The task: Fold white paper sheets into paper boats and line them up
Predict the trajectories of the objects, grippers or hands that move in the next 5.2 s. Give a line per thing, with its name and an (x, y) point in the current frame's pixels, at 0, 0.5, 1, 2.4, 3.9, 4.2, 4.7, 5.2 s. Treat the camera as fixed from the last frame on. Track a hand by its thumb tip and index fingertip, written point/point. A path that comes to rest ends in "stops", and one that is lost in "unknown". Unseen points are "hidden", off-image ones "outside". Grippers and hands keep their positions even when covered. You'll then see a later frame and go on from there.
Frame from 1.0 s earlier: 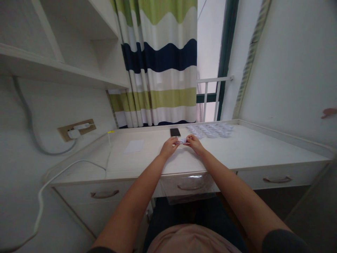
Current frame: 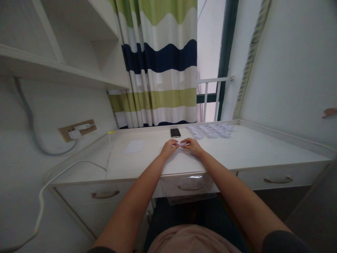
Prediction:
left hand: (179, 146)/(180, 147) (179, 146)/(179, 147) (179, 145)/(179, 144) (180, 145)/(179, 141) (178, 140)/(176, 143) (179, 142)/(178, 144) (178, 141)/(179, 143) (175, 138)/(180, 144)
right hand: (181, 146)/(181, 144) (180, 146)/(180, 145) (181, 145)/(181, 143) (182, 145)/(181, 143) (182, 146)/(183, 145) (182, 143)/(183, 142) (185, 136)/(185, 141) (184, 138)/(185, 141)

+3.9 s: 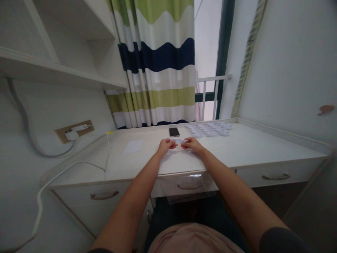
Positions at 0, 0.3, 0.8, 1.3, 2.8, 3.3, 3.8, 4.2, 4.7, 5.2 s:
right hand: (180, 145)/(181, 144) (181, 142)/(181, 141) (183, 135)/(183, 140) (183, 137)/(183, 140) (180, 145)/(179, 141) stops

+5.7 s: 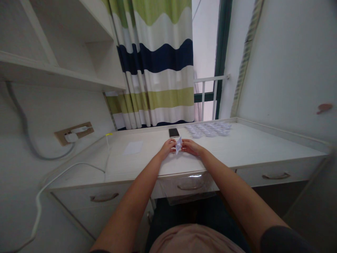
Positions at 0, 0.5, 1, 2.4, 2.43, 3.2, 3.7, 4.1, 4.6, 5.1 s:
white paper boat: (179, 145) (179, 145) (179, 145) (181, 138) (181, 138) (205, 122) (230, 123) (234, 128) stops
left hand: (177, 144)/(175, 143) (177, 144)/(175, 143) (177, 143)/(175, 143) (175, 139)/(175, 140) (175, 138)/(175, 139) (199, 121)/(198, 121) (224, 122)/(224, 122) (227, 127)/(228, 127) stops
right hand: (180, 145)/(178, 143) (180, 145)/(178, 143) (180, 147)/(178, 142) (187, 134)/(188, 137) (187, 134)/(188, 137) (212, 119)/(212, 120) (237, 120)/(237, 121) (239, 125)/(240, 125) (239, 126)/(239, 127) (238, 127)/(238, 128)

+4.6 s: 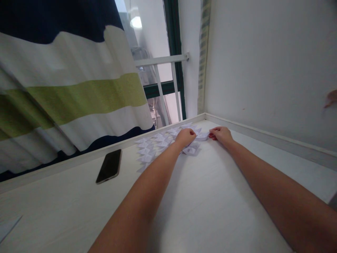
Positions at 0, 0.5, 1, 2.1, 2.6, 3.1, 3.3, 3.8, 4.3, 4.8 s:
white paper sheet: (7, 229) (7, 229) (7, 229) (7, 229) (7, 229) (13, 233) (16, 232) (61, 191) (110, 190) (107, 195)
left hand: (195, 136)/(195, 136) (194, 136)/(195, 136) (192, 134)/(193, 135) (53, 203)/(63, 199) outside outside outside outside (73, 220)/(80, 216) (61, 243)/(70, 228)
right hand: (209, 131)/(209, 132) (208, 133)/(208, 133) (210, 129)/(210, 130) (73, 197)/(70, 197) outside outside outside (20, 228)/(27, 222) (93, 221)/(99, 214) (91, 234)/(95, 221)

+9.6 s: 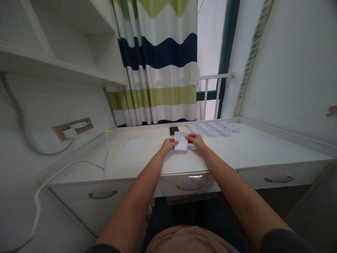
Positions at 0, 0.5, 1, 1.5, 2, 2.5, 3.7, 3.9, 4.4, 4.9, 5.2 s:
white paper sheet: (181, 141) (179, 139) (176, 138) (176, 136) (179, 138) (180, 141) (179, 145) stops
left hand: (180, 142)/(179, 142) (177, 140)/(177, 139) (176, 138)/(175, 138) (174, 137)/(174, 137) (177, 138)/(177, 138) (176, 140)/(177, 137) (180, 138)/(179, 137) (179, 138)/(178, 138) (180, 138)/(179, 139) stops

